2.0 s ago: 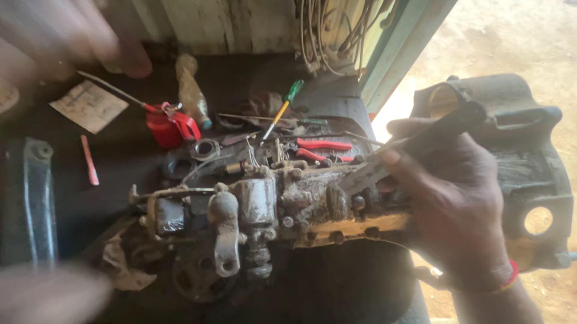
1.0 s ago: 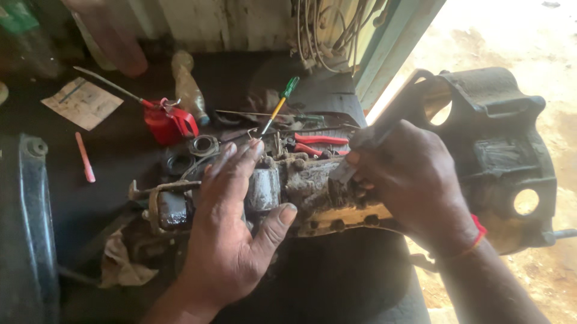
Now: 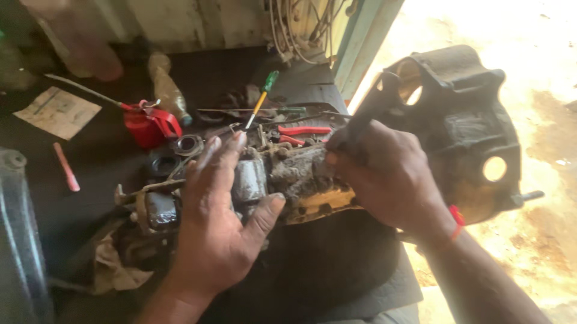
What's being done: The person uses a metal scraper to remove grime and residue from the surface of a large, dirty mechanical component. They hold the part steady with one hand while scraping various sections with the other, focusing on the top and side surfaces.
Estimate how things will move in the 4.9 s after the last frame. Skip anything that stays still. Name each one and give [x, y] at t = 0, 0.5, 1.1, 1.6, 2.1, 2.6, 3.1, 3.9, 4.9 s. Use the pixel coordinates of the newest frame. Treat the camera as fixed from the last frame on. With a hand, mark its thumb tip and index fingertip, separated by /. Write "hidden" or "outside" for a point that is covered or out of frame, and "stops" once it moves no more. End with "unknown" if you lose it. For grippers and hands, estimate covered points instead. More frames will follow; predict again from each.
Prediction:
flat metal scraper: [357, 126] [345, 131] [335, 135] [322, 143] [319, 124] [318, 145] [316, 149] [326, 165] [349, 230]
left hand: [277, 198]/[233, 137] [277, 200]/[239, 137] [273, 200]/[237, 138] [277, 203]/[240, 139] [276, 207]/[237, 142] [273, 205]/[234, 140] [277, 207]/[236, 141] [271, 207]/[232, 142] [261, 211]/[240, 144]
right hand: [331, 152]/[339, 145] [330, 158]/[331, 157] [313, 159]/[318, 146] [306, 153]/[311, 145] [306, 137]/[308, 130] [301, 159]/[299, 148] [298, 160]/[297, 154] [299, 173]/[293, 167] [317, 199]/[310, 179]

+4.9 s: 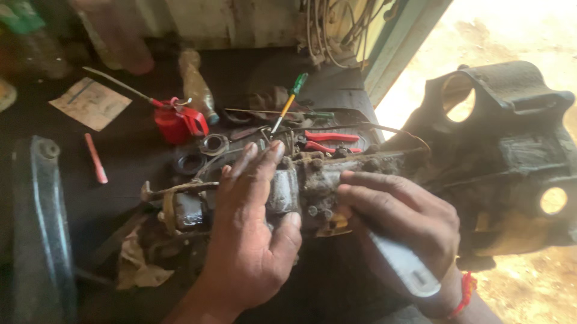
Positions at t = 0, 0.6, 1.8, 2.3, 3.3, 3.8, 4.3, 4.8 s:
flat metal scraper: [389, 248] [406, 178] [371, 183] [373, 181] [383, 153] [388, 130] [458, 208] [323, 267]
left hand: [289, 220]/[272, 148] [288, 219]/[271, 145] [287, 219]/[268, 146] [284, 222]/[268, 147] [286, 225]/[269, 149] [286, 225]/[267, 148] [279, 221]/[258, 148] [266, 215]/[241, 146]
right hand: [352, 210]/[347, 189] [367, 180]/[367, 168] [334, 189]/[340, 178] [333, 187]/[337, 181] [346, 164]/[343, 163] [347, 151]/[338, 149] [422, 202]/[421, 188] [310, 264]/[298, 224]

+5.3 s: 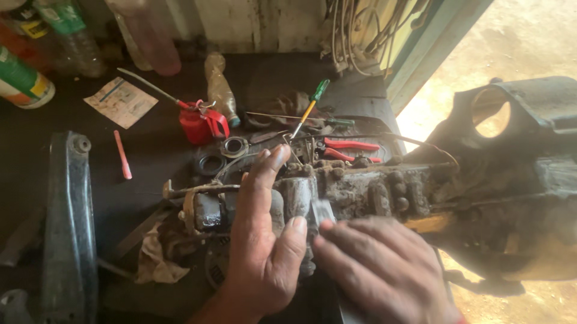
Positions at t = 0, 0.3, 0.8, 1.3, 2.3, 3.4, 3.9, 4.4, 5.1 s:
flat metal scraper: [341, 270] [342, 255] [346, 268] [326, 286] [326, 272] [323, 251] [337, 269] [341, 270] [346, 277]
left hand: [295, 222]/[277, 151] [299, 224]/[282, 153] [295, 218]/[276, 151] [279, 212]/[266, 151] [282, 213]/[271, 152] [279, 214]/[268, 153] [282, 210]/[272, 151] stops
right hand: [328, 271]/[319, 232] [333, 263]/[322, 222] [335, 276]/[328, 237] [315, 291]/[309, 270] [328, 283]/[314, 250] [324, 270]/[310, 233] [329, 274]/[323, 245] [330, 264]/[330, 243] [329, 256]/[332, 245]

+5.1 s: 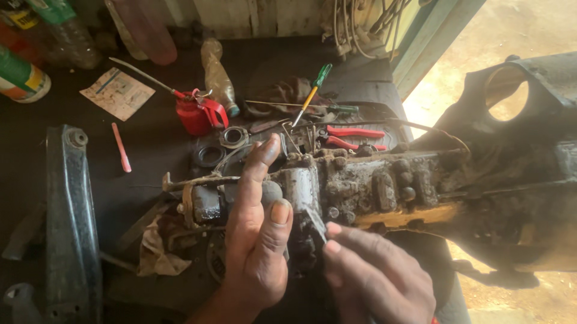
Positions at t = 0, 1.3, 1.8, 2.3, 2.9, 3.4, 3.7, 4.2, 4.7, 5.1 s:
flat metal scraper: [347, 274] [368, 237] [385, 267] [344, 140] [314, 121] [348, 170] [342, 175] [540, 235] outside [516, 263]
left hand: [279, 206]/[270, 144] [277, 209]/[268, 146] [283, 207]/[272, 144] [272, 207]/[264, 144] [276, 209]/[270, 149] [261, 224]/[242, 153] [225, 267]/[189, 171] [295, 239]/[247, 112] [367, 243]/[320, 142] [362, 230]/[319, 143]
right hand: [329, 253]/[331, 241] [324, 208]/[328, 186] [337, 244]/[335, 215] [321, 147]/[327, 137] [298, 128]/[305, 125] [321, 184]/[322, 171] [308, 197]/[313, 191] [505, 228]/[513, 205] [511, 241]/[541, 233] [455, 223]/[463, 208]

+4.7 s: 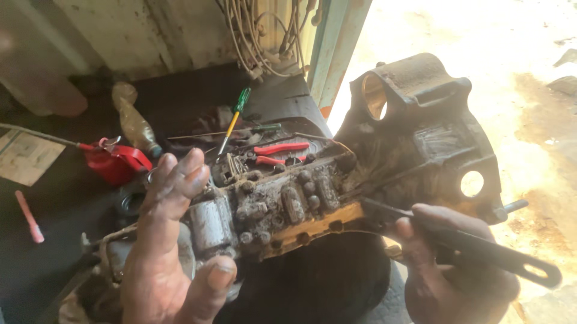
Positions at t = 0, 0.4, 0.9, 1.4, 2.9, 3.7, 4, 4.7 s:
flat metal scraper: [460, 240] [401, 243] [385, 256] [379, 251] [366, 260] [321, 258] [347, 219] [356, 223]
left hand: [234, 265]/[200, 176] [238, 252]/[203, 175] [252, 252]/[217, 180] [264, 252]/[227, 179] [258, 253]/[228, 177] [254, 253]/[224, 181] [251, 256]/[229, 183] [252, 260]/[226, 188]
right hand: [408, 222]/[427, 209] [355, 218]/[354, 204] [347, 233]/[355, 225] [343, 223]/[348, 218] [350, 254]/[338, 238] [300, 257]/[294, 241] [332, 207]/[332, 193] [317, 210]/[315, 193]

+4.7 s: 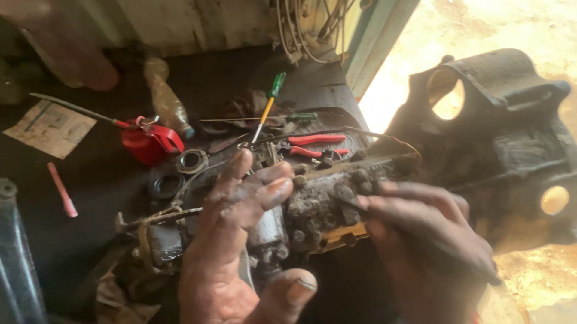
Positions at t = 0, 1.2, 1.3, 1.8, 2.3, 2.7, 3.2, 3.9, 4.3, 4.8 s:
flat metal scraper: [417, 238] [378, 239] [391, 257] [382, 251] [361, 282] [360, 284] [388, 269] [361, 297] [340, 287] [343, 309]
left hand: [325, 278]/[285, 190] [306, 273]/[272, 186] [307, 272]/[272, 182] [308, 271]/[279, 185] [307, 270]/[274, 187] [306, 268]/[277, 191] [304, 272]/[278, 192] [303, 267]/[273, 191] [297, 269]/[271, 192] [292, 260]/[266, 187]
right hand: [368, 217]/[373, 200] [342, 227]/[343, 208] [352, 240]/[356, 221] [359, 239]/[363, 216] [336, 258]/[340, 241] [337, 274]/[336, 256] [366, 265]/[364, 244] [329, 280]/[329, 270] [325, 279]/[322, 261] [323, 301]/[320, 287]

